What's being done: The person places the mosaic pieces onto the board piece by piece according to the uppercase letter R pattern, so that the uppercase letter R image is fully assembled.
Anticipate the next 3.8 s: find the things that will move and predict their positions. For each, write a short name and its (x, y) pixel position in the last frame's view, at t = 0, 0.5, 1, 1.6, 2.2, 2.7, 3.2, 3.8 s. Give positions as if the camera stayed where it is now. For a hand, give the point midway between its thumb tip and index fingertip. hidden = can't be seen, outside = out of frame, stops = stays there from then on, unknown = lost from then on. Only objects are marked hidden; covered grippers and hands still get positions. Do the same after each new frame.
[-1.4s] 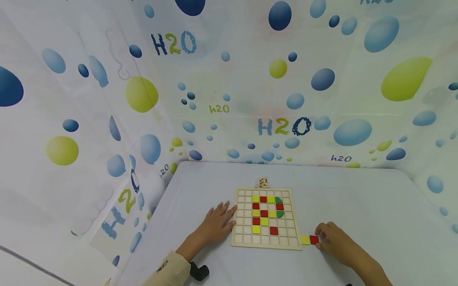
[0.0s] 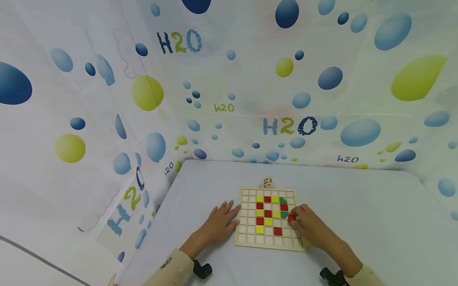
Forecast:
red square mosaic tile: (291, 218) (261, 234) (259, 238) stops
yellow square mosaic tile: (309, 241) (309, 241) (309, 241) (309, 241) (309, 241) (310, 231) (305, 225) (290, 238)
right hand: (284, 221) (255, 236) (252, 241) (275, 238) (300, 243) (302, 232) (297, 227) (283, 241)

